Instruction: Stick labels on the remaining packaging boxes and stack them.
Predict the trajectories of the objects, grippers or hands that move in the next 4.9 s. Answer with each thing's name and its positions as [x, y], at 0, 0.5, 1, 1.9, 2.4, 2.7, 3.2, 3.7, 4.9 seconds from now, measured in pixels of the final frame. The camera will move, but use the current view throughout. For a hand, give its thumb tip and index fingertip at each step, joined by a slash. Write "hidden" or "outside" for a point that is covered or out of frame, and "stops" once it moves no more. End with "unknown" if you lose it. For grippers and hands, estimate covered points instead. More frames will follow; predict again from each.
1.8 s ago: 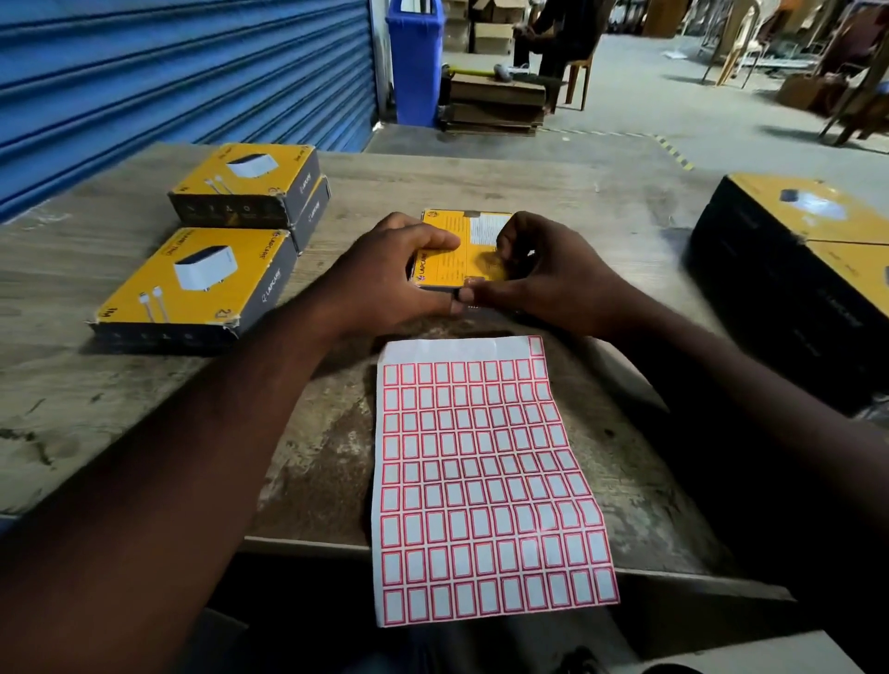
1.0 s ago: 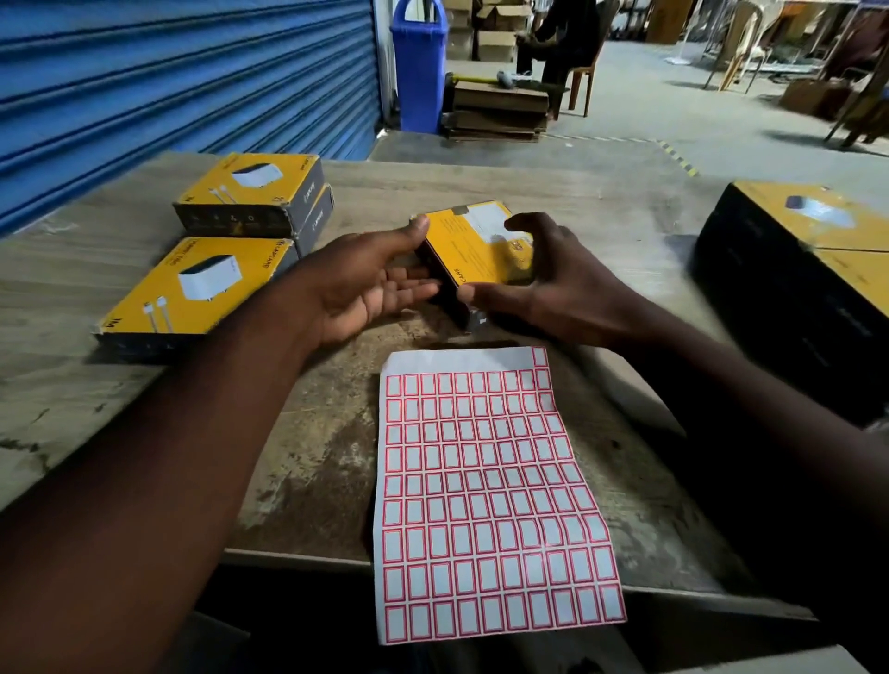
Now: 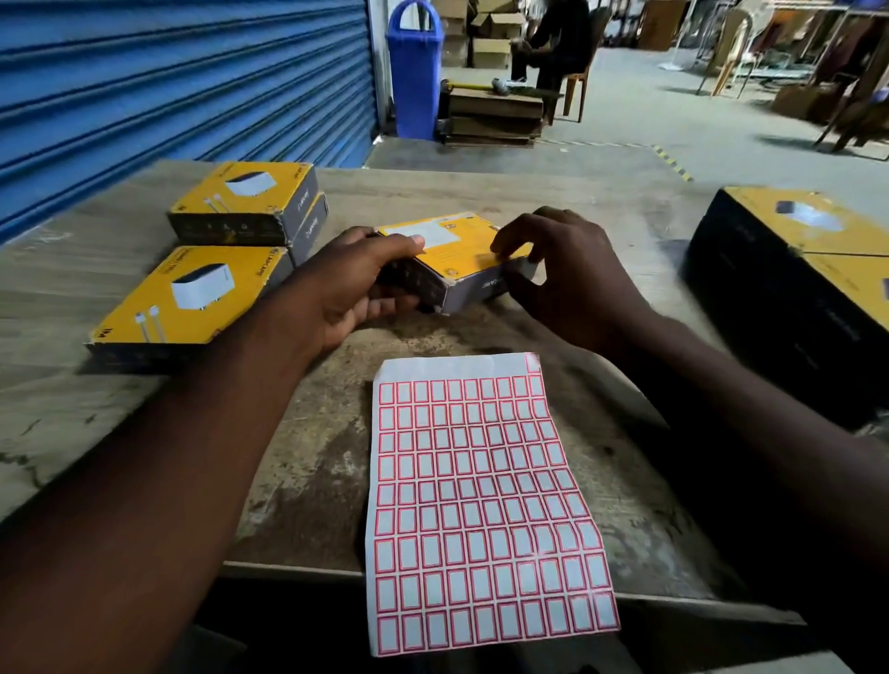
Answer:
sheet of red-bordered labels: [481, 496] [481, 496] [481, 496] [448, 463] [447, 463] [448, 463] [454, 469] [482, 464] [482, 463]
small red-bordered label: [533, 363] [533, 363] [533, 363] [533, 363] [483, 335] [484, 335] [484, 337] [495, 288] [475, 289]
left hand: [422, 238]/[410, 237] [434, 250]/[436, 260] [432, 260]/[422, 262] [454, 324]/[456, 336] [450, 327]/[451, 342] [450, 327]/[449, 343] [455, 338]/[451, 353] [466, 325]/[470, 325] [445, 284]/[450, 265]
right hand: [506, 276]/[495, 248] [475, 293]/[490, 250] [482, 286]/[500, 291] [481, 355]/[471, 321] [487, 356]/[478, 331] [487, 353]/[482, 326] [488, 336]/[481, 328] [513, 284]/[490, 285] [480, 295]/[484, 271]

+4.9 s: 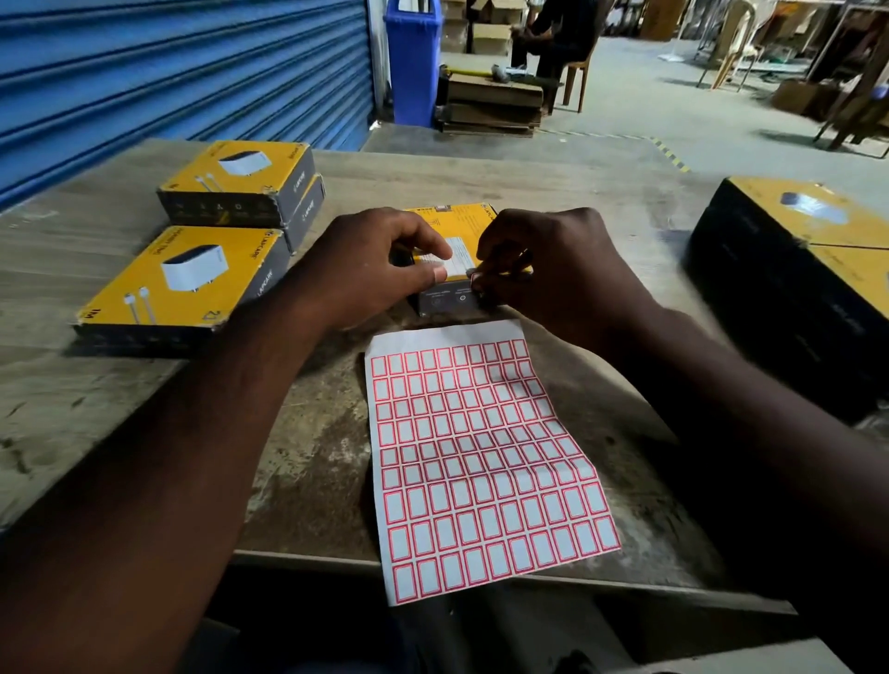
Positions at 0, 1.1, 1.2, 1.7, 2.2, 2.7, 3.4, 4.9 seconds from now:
small red-bordered label: [475, 275] [475, 280] [475, 280] [448, 280] stops
left hand: [445, 269]/[450, 251] [457, 290]/[453, 248] [468, 296]/[456, 247] [454, 291]/[451, 241] [409, 305]/[440, 225] [444, 291]/[445, 227] [418, 306]/[435, 232] [427, 249]/[428, 230]
right hand: [480, 282]/[485, 257] [491, 293]/[499, 245] [486, 290]/[499, 252] [475, 303]/[486, 257] [449, 291]/[481, 249] [459, 288]/[483, 256] [448, 265]/[480, 256] [433, 258]/[475, 255]

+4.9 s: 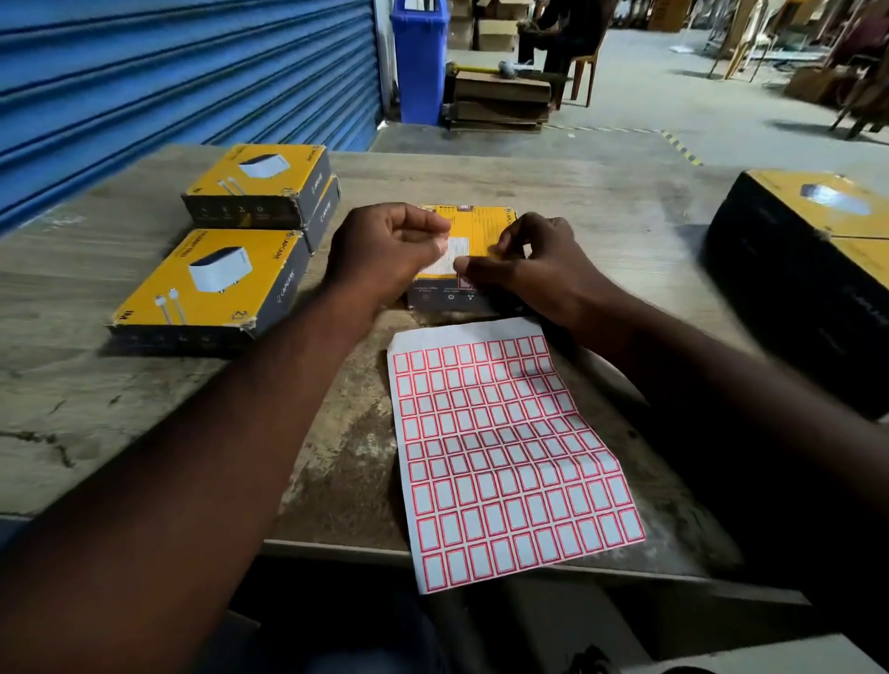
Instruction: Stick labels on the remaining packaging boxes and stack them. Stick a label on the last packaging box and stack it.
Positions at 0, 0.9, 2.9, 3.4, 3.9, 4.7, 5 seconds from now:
yellow and grey packaging box: [468, 254] [473, 254] [698, 254] [697, 251] [688, 247] [695, 244] [695, 244]
left hand: [445, 248]/[446, 230] [468, 264]/[454, 225] [693, 264]/[644, 246] [681, 278]/[665, 235] [640, 272]/[655, 224] [288, 258]/[288, 228] [208, 333]/[182, 283]
right hand: [453, 257]/[493, 253] [491, 274]/[511, 243] unknown

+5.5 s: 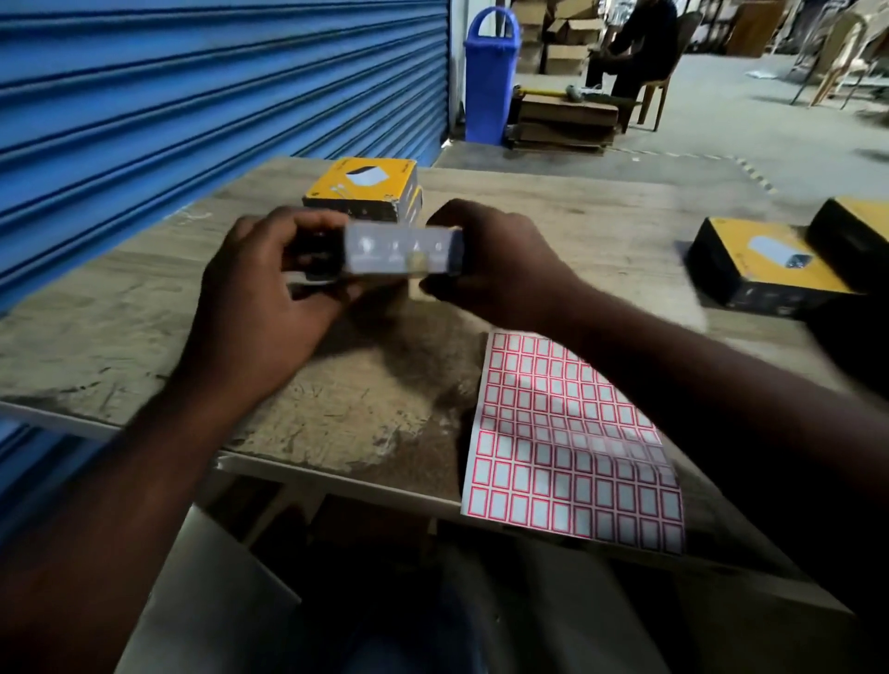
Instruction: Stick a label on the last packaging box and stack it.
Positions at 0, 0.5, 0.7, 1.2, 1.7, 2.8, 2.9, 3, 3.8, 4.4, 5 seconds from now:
sheet of red-bordered labels: [569, 438] [569, 438] [569, 438] [569, 438] [560, 440] [595, 413] [594, 414] [592, 414] [591, 411] [591, 413] [575, 409]
yellow and grey packaging box: [389, 250] [563, 212] [566, 212] [563, 258] [583, 238] stops
left hand: [357, 292]/[340, 221] [511, 206]/[500, 180] [528, 206]/[502, 193] [525, 247]/[507, 224] [539, 317]/[527, 323] [503, 303]/[516, 303] [504, 306]/[519, 307] [504, 306]/[520, 308] [508, 305]/[524, 309] [507, 310]/[524, 311] [527, 304]/[529, 312]
right hand: [427, 284]/[431, 232] [600, 195]/[591, 191] [604, 211]/[597, 210] [586, 252]/[602, 240] [571, 324]/[563, 315] [522, 334]/[514, 313] [523, 337]/[518, 315] [522, 337]/[516, 313] [524, 338]/[527, 318] [529, 339]/[533, 322] [525, 324]/[534, 296]

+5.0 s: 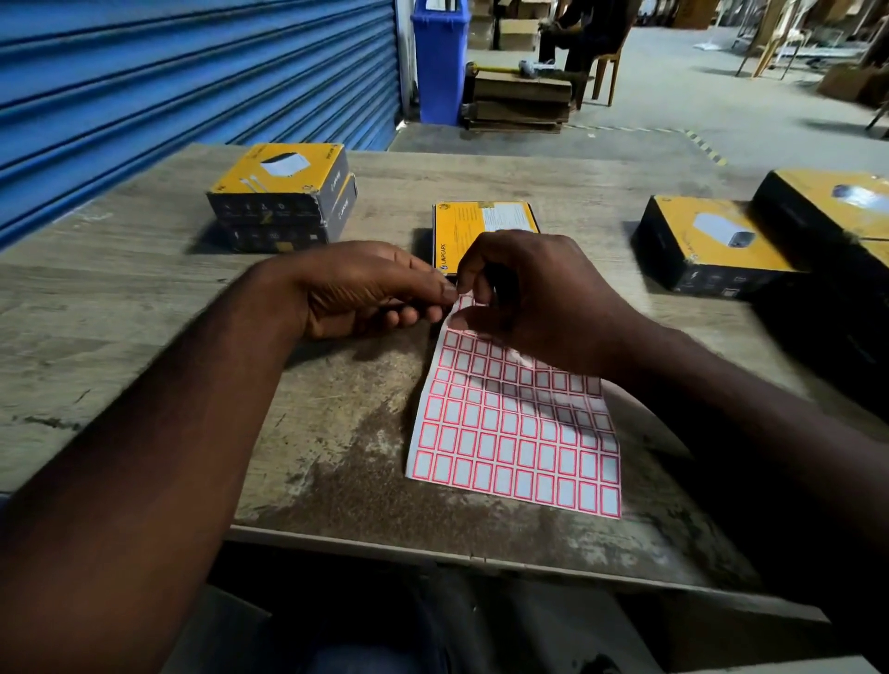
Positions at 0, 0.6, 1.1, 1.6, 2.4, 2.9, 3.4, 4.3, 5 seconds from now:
sheet of red-bordered labels: [518, 406] [526, 398] [517, 392] [525, 395] [531, 394] [536, 396] [551, 407] [546, 406] [536, 418]
left hand: [457, 298]/[461, 307] [451, 284]/[459, 294] [451, 281]/[461, 289] [454, 281]/[463, 292] [459, 281]/[463, 291] [459, 283]/[460, 298] [459, 290]/[460, 297] [454, 302]/[459, 314] [465, 331]/[452, 338]
right hand: [457, 320]/[463, 289] [460, 311]/[471, 291] [462, 302]/[463, 277] [473, 301]/[470, 285] [481, 301]/[479, 285] [487, 298]/[472, 285] [491, 296]/[465, 284] [479, 297]/[469, 294] [474, 308]/[461, 307]

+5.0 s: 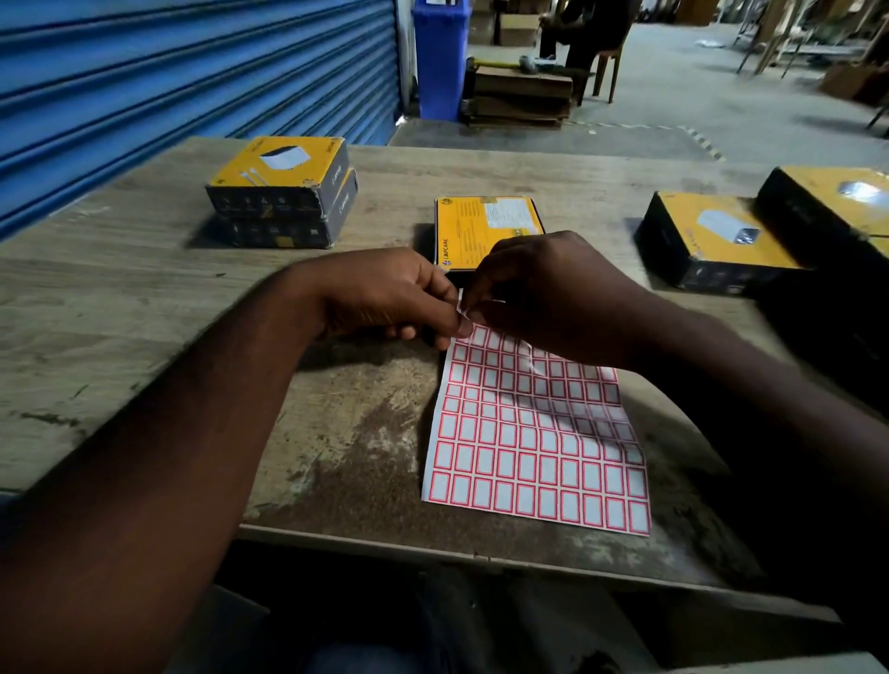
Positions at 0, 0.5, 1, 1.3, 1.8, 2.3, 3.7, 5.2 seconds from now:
sheet of red-bordered labels: [539, 417] [529, 422] [520, 419] stops
yellow and grey packaging box: [483, 231] [483, 231] [483, 231] [483, 231] [483, 231] [483, 231] [483, 231] [463, 239]
small red-bordered label: [468, 311] [478, 307] [482, 290] [485, 285] [490, 290] [496, 300] [494, 288] [496, 269]
left hand: [467, 329]/[454, 336] [470, 332]/[457, 338] [470, 282]/[474, 270] [477, 288]/[469, 286] [482, 290]/[475, 289] [487, 303]/[485, 300] [484, 290]/[479, 294] [456, 250]/[456, 235]
right hand: [476, 306]/[464, 305] [480, 308]/[474, 298] [488, 293]/[481, 286] [489, 294]/[491, 289] [492, 293]/[492, 293] [490, 306]/[501, 313] [503, 281]/[503, 290] [509, 259]/[486, 257]

